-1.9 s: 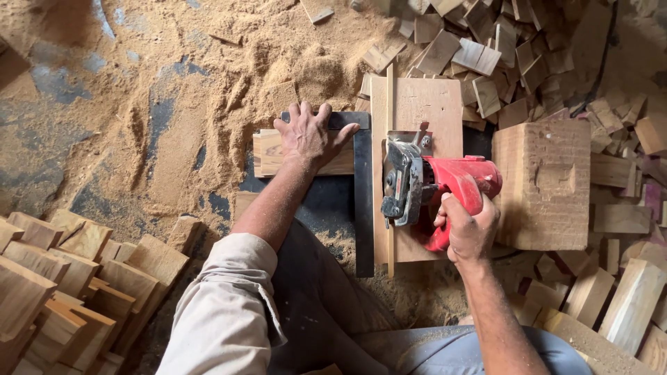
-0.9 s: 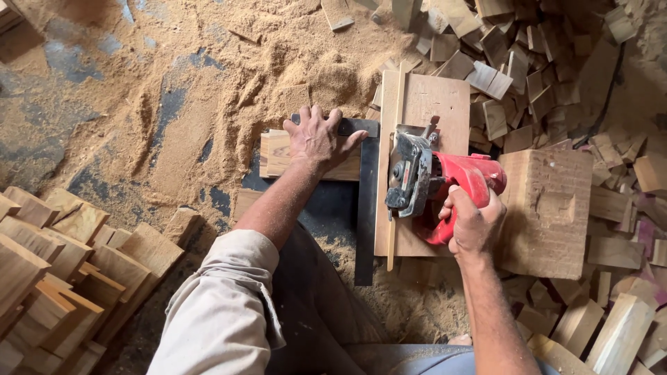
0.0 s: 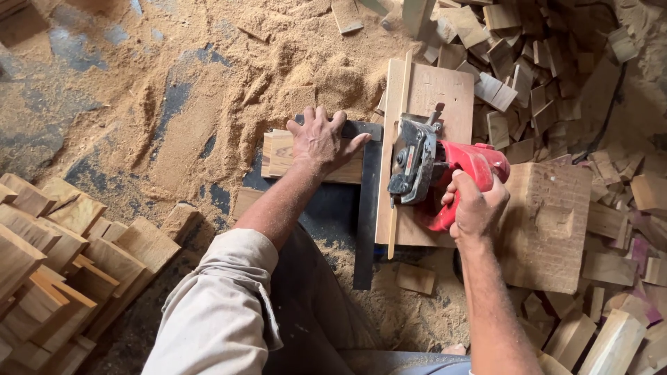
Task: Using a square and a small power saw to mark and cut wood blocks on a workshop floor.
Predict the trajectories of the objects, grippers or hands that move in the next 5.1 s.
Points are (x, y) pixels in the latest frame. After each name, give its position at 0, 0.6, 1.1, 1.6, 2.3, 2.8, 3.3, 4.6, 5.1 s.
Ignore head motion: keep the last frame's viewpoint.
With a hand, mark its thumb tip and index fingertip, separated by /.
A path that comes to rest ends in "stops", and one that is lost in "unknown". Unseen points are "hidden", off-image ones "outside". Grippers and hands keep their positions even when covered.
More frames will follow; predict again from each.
red power saw with wooden base plate: (438, 167) (459, 160) (440, 206) (438, 176) (460, 144) (564, 240) (556, 212) (572, 192) (572, 192)
dark metal try square: (369, 182) (369, 182) (372, 181) (372, 179) (372, 180) (370, 182) (364, 180) (376, 168) (498, 164)
rectangular wood block with notched ends: (333, 164) (335, 159) (342, 161) (340, 159) (340, 155) (346, 156) (342, 153) (353, 142) (356, 122)
left hand: (367, 140)/(338, 121) (368, 137)/(338, 118) (370, 137)/(341, 117) (371, 135)/(342, 114) (372, 133)/(342, 114) (375, 135)/(346, 112) (370, 132)/(341, 109) (375, 119)/(345, 91) (374, 145)/(351, 113)
right hand: (459, 171)/(459, 168) (488, 160)/(489, 147) (463, 220)/(464, 215) (463, 183)/(460, 184) (488, 139)/(491, 128) (615, 248)/(616, 239) (617, 214)/(623, 207) (356, 209)/(360, 215) (451, 200)/(450, 208)

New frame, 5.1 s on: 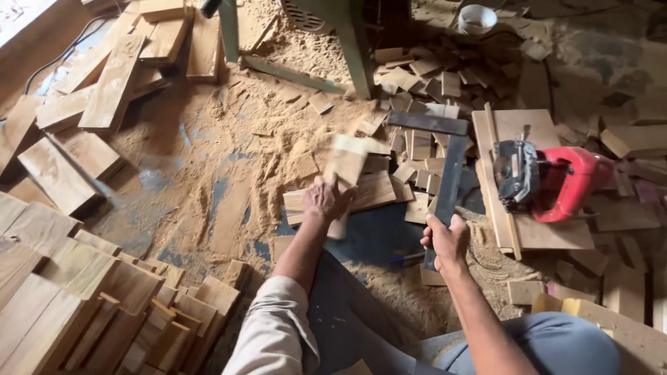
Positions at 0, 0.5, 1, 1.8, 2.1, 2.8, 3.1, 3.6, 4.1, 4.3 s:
red power saw with wooden base plate: (540, 177) (540, 177) (540, 177) (540, 177) (540, 177) (513, 191) (437, 215) (412, 223) stops
dark metal try square: (451, 175) (418, 191) (416, 190) (367, 205) (364, 207) (358, 214) stops
rectangular wood block with notched ends: (340, 183) (340, 185) (336, 202) (335, 194) (334, 193) (329, 199) stops
left hand: (358, 195)/(336, 179) (361, 218)/(346, 170) (349, 216)/(345, 173) (350, 176)/(332, 159) (349, 175)/(330, 163) (346, 175)/(326, 167) stops
right hand: (428, 216)/(431, 222) (408, 232)/(410, 235) (405, 231)/(407, 236) (364, 245)/(374, 250) (540, 188)/(564, 178) (522, 178)/(525, 173) (450, 213)/(452, 208) (418, 227)/(420, 229) stops

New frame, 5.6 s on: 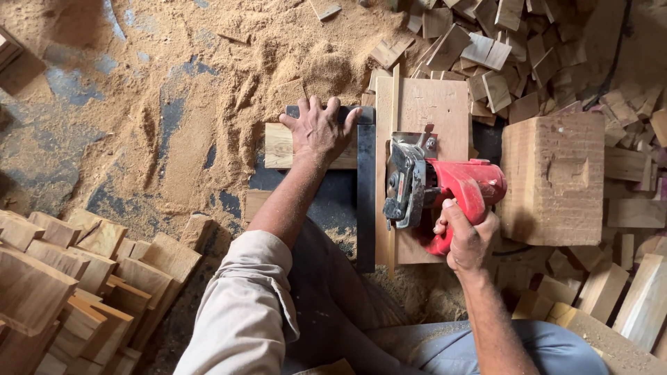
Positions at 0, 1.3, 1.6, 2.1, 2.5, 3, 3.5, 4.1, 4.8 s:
red power saw with wooden base plate: (432, 183) (429, 166) (429, 158) (429, 147) (427, 139) (428, 115) (548, 172) (596, 162) (601, 164)
right hand: (449, 204)/(448, 208) (449, 180)/(448, 179) (449, 169)/(449, 168) (450, 156)/(450, 155) (449, 146)/(449, 145) (447, 113)/(445, 111) (599, 177)/(602, 161) (641, 164)/(647, 150) (414, 153)/(411, 92)

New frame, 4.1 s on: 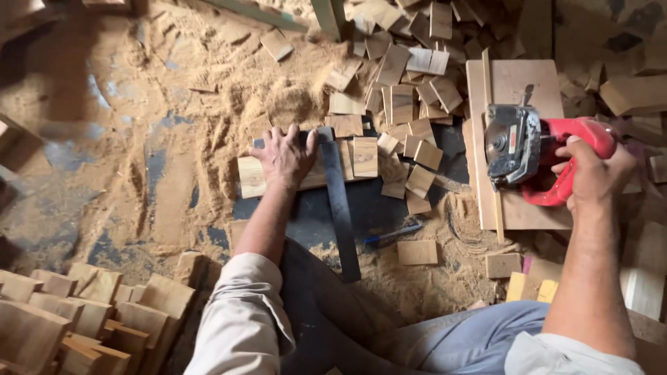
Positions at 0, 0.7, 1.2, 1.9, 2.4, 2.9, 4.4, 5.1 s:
red power saw with wooden base plate: (538, 148) (537, 148) (537, 148) (537, 148) (537, 148) (537, 148) (413, 195) (401, 191)
dark metal try square: (336, 185) (338, 191) (344, 182) (442, 148) (391, 154) (348, 176) (340, 185) (340, 183)
rectangular wood block with notched ends: (307, 168) (308, 174) (315, 166) (321, 172) (312, 152) (314, 160) (309, 166) (306, 168)
left hand: (312, 135)/(292, 133) (317, 140)/(297, 141) (320, 132)/(299, 126) (322, 181)/(327, 146) (335, 173)/(320, 123) (330, 142)/(310, 119) (322, 134)/(299, 127) (322, 136)/(302, 133)
right hand: (570, 142)/(573, 130) (378, 168)/(365, 115) (336, 231)/(343, 233) (408, 208)/(414, 209) (379, 213)/(385, 214) (348, 230)/(355, 231) (434, 201)/(435, 193) (414, 203)/(414, 203)

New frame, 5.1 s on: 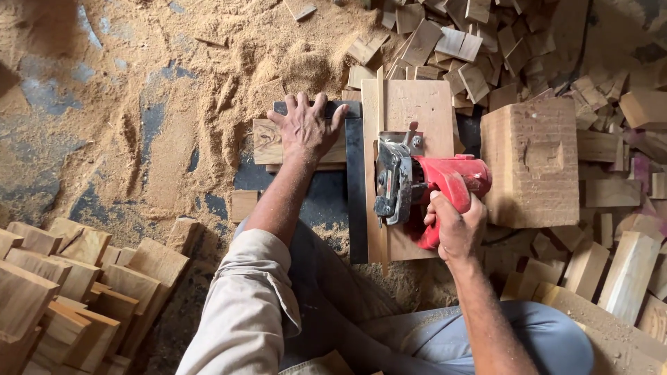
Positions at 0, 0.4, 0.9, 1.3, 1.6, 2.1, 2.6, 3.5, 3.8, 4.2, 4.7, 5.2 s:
red power saw with wooden base plate: (422, 179) (422, 177) (422, 176) (422, 172) (420, 170) (417, 161) (412, 151) (403, 128) (401, 123) (399, 96) (497, 151) (559, 165)
right hand: (436, 194)/(436, 194) (437, 190)/(436, 192) (438, 188)/(437, 190) (438, 186)/(437, 187) (438, 182)/(437, 184) (436, 173)/(434, 171) (433, 159)/(433, 155) (429, 131)/(428, 127) (428, 122)/(426, 119) (423, 86)/(423, 78) (544, 150)/(542, 140) (604, 165)/(607, 151)

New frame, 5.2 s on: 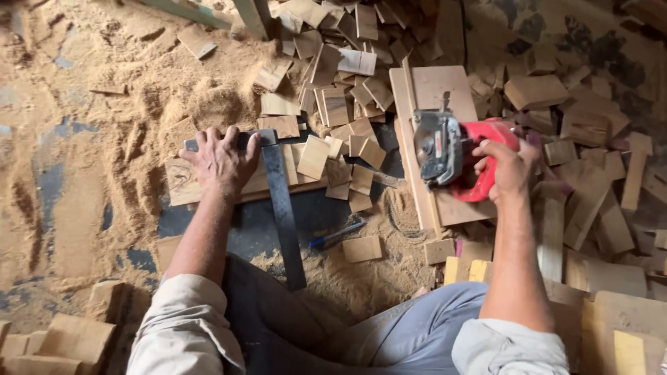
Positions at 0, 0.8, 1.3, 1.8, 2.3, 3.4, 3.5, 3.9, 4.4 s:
red power saw with wooden base plate: (456, 150) (453, 135) stops
dark metal try square: (279, 190) (279, 191) (281, 170) (383, 137) (355, 142) (313, 151) (306, 154) (278, 176) (280, 182)
rectangular wood block with notched ends: (242, 173) (242, 171) (251, 154) (268, 162) (249, 150) (239, 158) (241, 160) (244, 164) (243, 166)
left hand: (258, 136)/(235, 132) (256, 135)/(235, 130) (256, 127)/(233, 116) (277, 165)/(263, 140) (268, 149)/(233, 139) (274, 178)/(268, 121) (269, 163)/(262, 121) (261, 135)/(239, 114) (264, 137)/(242, 124)
right hand: (488, 143)/(488, 131) (314, 161)/(307, 125) (284, 216)/(289, 219) (360, 185)/(363, 191) (343, 195)/(345, 198) (311, 201)/(315, 205) (305, 204)/(312, 207) (285, 224)/(293, 225) (483, 134)/(504, 130)

